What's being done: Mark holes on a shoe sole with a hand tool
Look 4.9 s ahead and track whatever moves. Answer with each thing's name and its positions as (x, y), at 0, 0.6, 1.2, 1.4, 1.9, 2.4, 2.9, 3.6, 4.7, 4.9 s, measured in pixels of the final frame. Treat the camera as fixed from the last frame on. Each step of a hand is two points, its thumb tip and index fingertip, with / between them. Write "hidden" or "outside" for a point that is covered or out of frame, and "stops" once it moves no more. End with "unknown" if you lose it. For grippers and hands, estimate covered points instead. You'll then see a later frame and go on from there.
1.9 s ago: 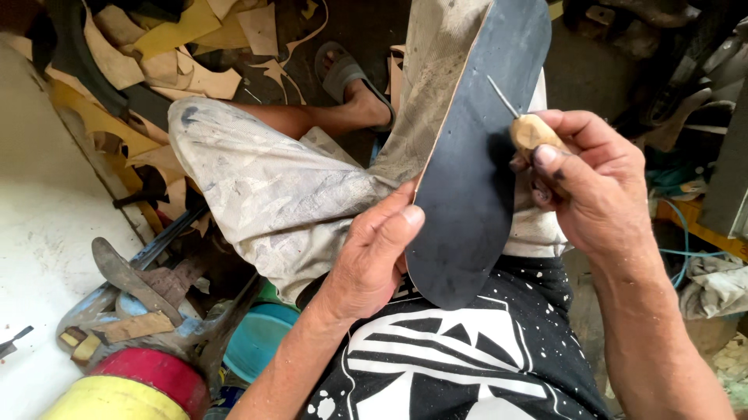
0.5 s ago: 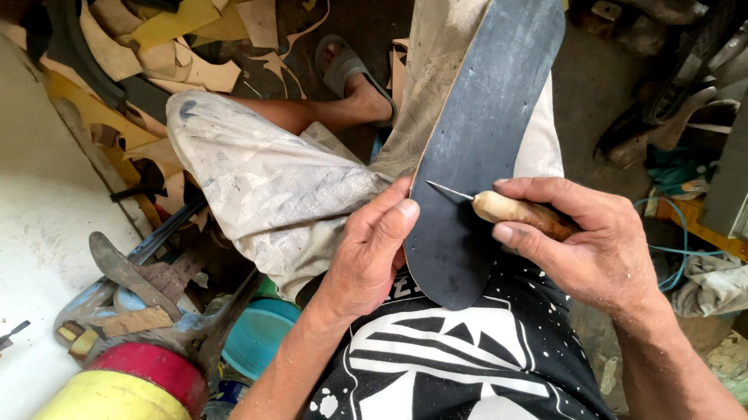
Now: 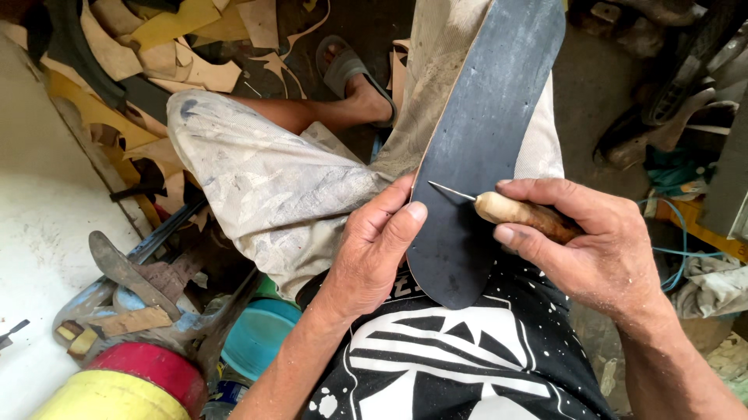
wooden-handled awl: (500, 209) (501, 212) (498, 216) (498, 214) (496, 210) (589, 106) (605, 68) (620, 63) (609, 97) (608, 99)
black shoe sole with punched holes: (482, 152) (483, 151) (482, 150) (484, 146) (488, 142) (478, 148) (484, 146) (483, 129) (420, 132) (426, 126)
left hand: (420, 203)/(446, 172) (431, 208)/(448, 168) (427, 205)/(442, 164) (424, 203)/(441, 161) (420, 204)/(435, 161) (414, 198)/(430, 163) (405, 218)/(430, 188) (370, 203)/(363, 153) (251, 154)/(299, 114) (276, 156)/(307, 109)
right hand: (499, 232)/(505, 190) (498, 234)/(509, 195) (494, 237)/(506, 198) (497, 231)/(505, 197) (492, 232)/(500, 194) (571, 136)/(576, 102) (566, 95)/(599, 63) (573, 96)/(603, 67) (569, 140)/(589, 116) (567, 142)/(589, 120)

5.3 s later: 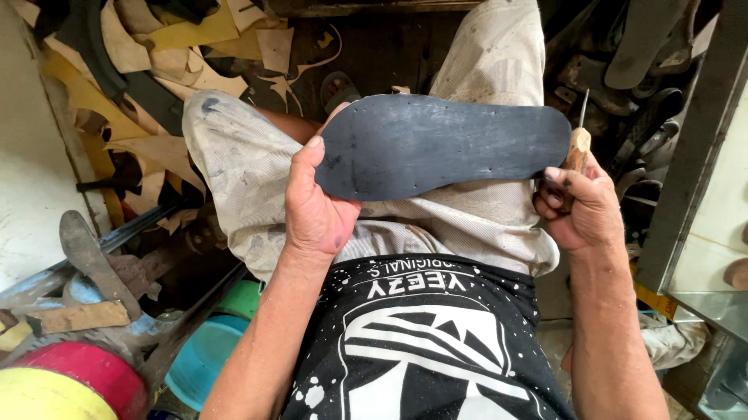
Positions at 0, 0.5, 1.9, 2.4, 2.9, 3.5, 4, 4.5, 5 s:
wooden-handled awl: (579, 147) (584, 142) (586, 108) (601, 117) (593, 118) (598, 128) (603, 137) (570, 151) (617, 161)
black shoe sole with punched holes: (439, 144) (422, 143) (524, 128) (535, 127) (526, 131) (671, 154) (545, 145) (497, 176) (546, 198)
black shoe sole with tan backing: hidden hidden outside outside outside outside (494, 89) (394, 109) (430, 126)
left hand: (317, 141)/(344, 107) (295, 142)/(323, 116) outside outside outside outside (507, 168)/(521, 116) (453, 177)/(458, 123) (448, 178)/(447, 122)
right hand: (550, 173)/(567, 158) (550, 181)/(577, 167) (547, 156)/(545, 131) (568, 156)/(540, 114) (558, 159)/(545, 104) (691, 213)/(674, 172) (550, 178)/(556, 136) (519, 203)/(527, 152) (575, 216)/(630, 189)

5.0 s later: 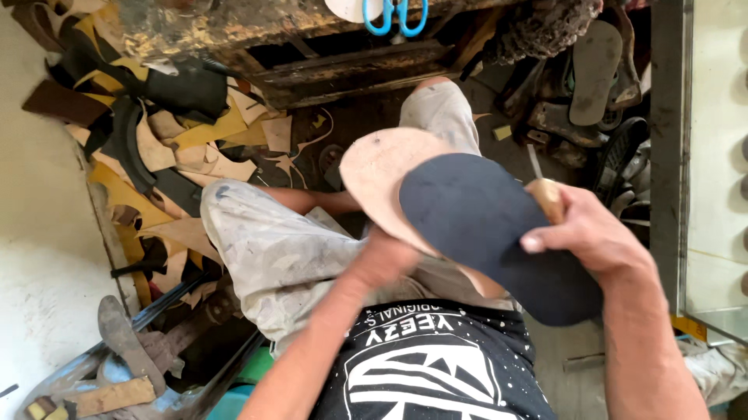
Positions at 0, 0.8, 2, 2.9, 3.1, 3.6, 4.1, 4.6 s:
wooden-handled awl: (545, 196) (518, 183) (496, 184) (485, 195) (480, 199) (487, 189) (485, 191) (469, 200)
black shoe sole with punched holes: (497, 233) (465, 223) (450, 222) (433, 232) (432, 234) (427, 214) (417, 213) (393, 213)
black shoe sole with tan backing: (392, 187) (369, 185) hidden hidden hidden hidden hidden hidden
left hand: (412, 227)/(405, 182) (354, 173)/(370, 146) (359, 186)/(371, 158) (356, 195)/(362, 185) (352, 193)/(362, 191) (357, 159)/(365, 162) (353, 148)/(353, 146) (361, 176)/(357, 170)
right hand: (520, 245)/(563, 217) (482, 214)/(496, 185) (464, 208)/(477, 181) (460, 219)/(465, 194) (453, 221)/(463, 199) (458, 217)/(462, 194) (447, 221)/(457, 188) (425, 223)/(439, 194)

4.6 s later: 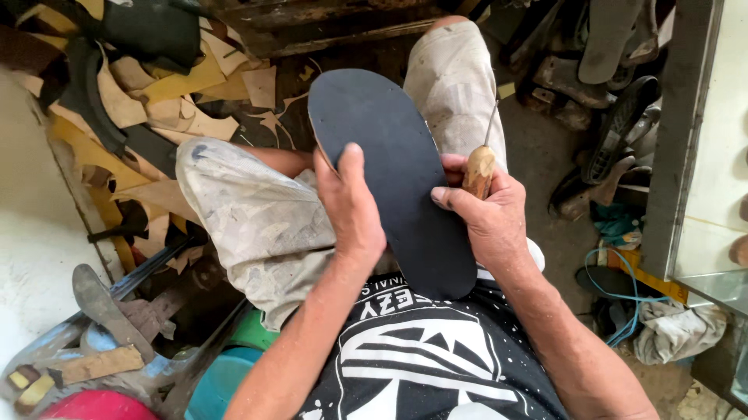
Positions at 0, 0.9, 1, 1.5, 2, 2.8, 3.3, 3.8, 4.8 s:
wooden-handled awl: (479, 167) (490, 191) (488, 198) (489, 201) (467, 210) (484, 173) (529, 198) (577, 245) (476, 263)
black shoe sole with punched holes: (394, 181) (388, 178) (388, 184) (386, 192) (371, 216) (392, 224) (450, 234) (464, 219) hidden
black shoe sole with tan backing: hidden hidden hidden hidden hidden hidden hidden (464, 213) (450, 221)
left hand: (358, 138)/(353, 131) (313, 119)/(313, 101) (312, 127)/(312, 112) (313, 130)/(310, 101) (332, 155)/(352, 148) (329, 162)/(351, 148) (393, 197)/(401, 199) (404, 214)/(418, 211) (376, 237)/(384, 234)
right hand: (429, 192)/(445, 159) (440, 205)/(456, 156) (441, 209)/(454, 161) (440, 215)/(451, 169) (427, 227)/(429, 186) (452, 221)/(455, 188) (497, 234)/(483, 196) (535, 241)/(536, 220) (471, 291)/(460, 240)

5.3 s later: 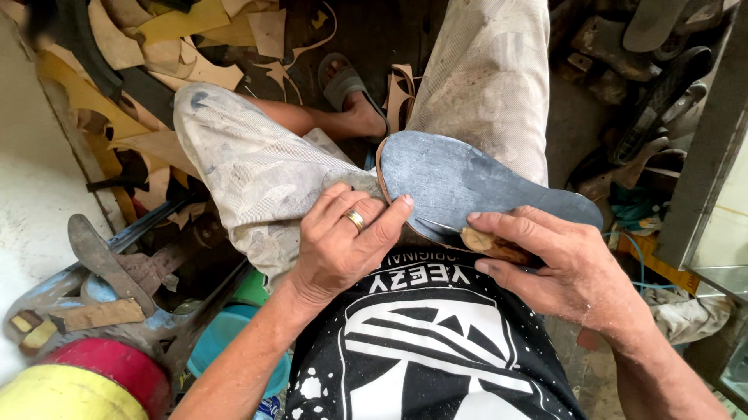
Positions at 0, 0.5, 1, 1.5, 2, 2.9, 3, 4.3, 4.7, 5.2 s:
wooden-handled awl: (482, 240) (477, 235) (474, 237) (470, 236) (469, 237) (471, 236) (472, 236) (481, 206) (481, 199) (500, 172)
black shoe sole with tan backing: (479, 192) (482, 190) (481, 191) (480, 190) (479, 191) (482, 190) (483, 190) (472, 184) (472, 177) (473, 192)
left hand: (396, 206)/(409, 200) (402, 222)/(396, 184) (395, 217)/(389, 171) (395, 217)/(389, 172) (396, 218)/(388, 171) (394, 215)/(390, 167) (394, 215)/(390, 167) (383, 197)/(382, 162) (391, 160)/(408, 145) (408, 155)/(419, 119)
right hand: (480, 265)/(474, 219) (474, 262)/(470, 217) (474, 262)/(474, 221) (471, 261)/(470, 220) (470, 260)/(467, 219) (477, 256)/(469, 219) (476, 256)/(468, 219) (482, 227)/(478, 195) (485, 216)/(476, 187) (498, 194)/(500, 159)

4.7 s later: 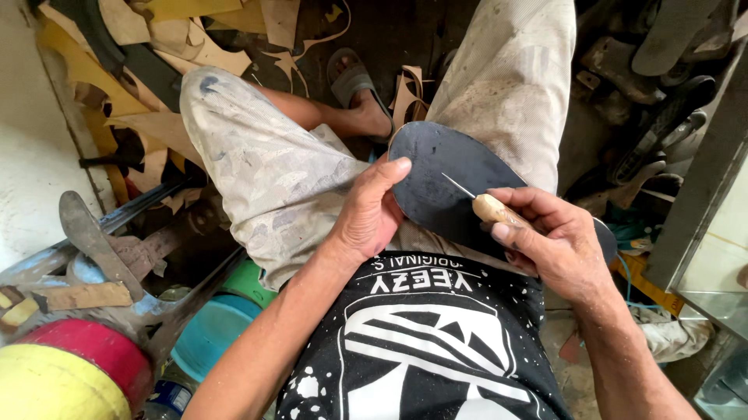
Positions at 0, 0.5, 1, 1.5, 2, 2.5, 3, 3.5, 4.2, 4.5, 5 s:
wooden-handled awl: (492, 210) (514, 185) (500, 176) (503, 177) (504, 173) (591, 156) (589, 181) (547, 199) (545, 196) (546, 196) (555, 196)
black shoe sole with tan backing: (485, 188) (487, 203) (489, 206) (491, 208) (492, 207) (498, 203) (498, 204) (499, 204) (499, 203) (502, 202) (507, 204)
left hand: (406, 164)/(423, 151) (426, 161)/(438, 125) (428, 163)/(442, 127) (432, 166)/(447, 129) (434, 164)/(446, 128) (421, 157)/(437, 136) (430, 166)/(439, 151) (434, 168)/(441, 133) (438, 187)/(444, 156) (426, 182)/(455, 154) (430, 184)/(453, 136)
right hand: (494, 227)/(487, 197) (511, 207)/(515, 172) (501, 197)/(502, 161) (504, 193)/(504, 162) (504, 193)/(504, 158) (562, 183)/(587, 141) (572, 199)/(588, 156) (534, 214)/(548, 178) (534, 211)/(550, 175) (535, 211)/(549, 175) (546, 211)/(555, 175)

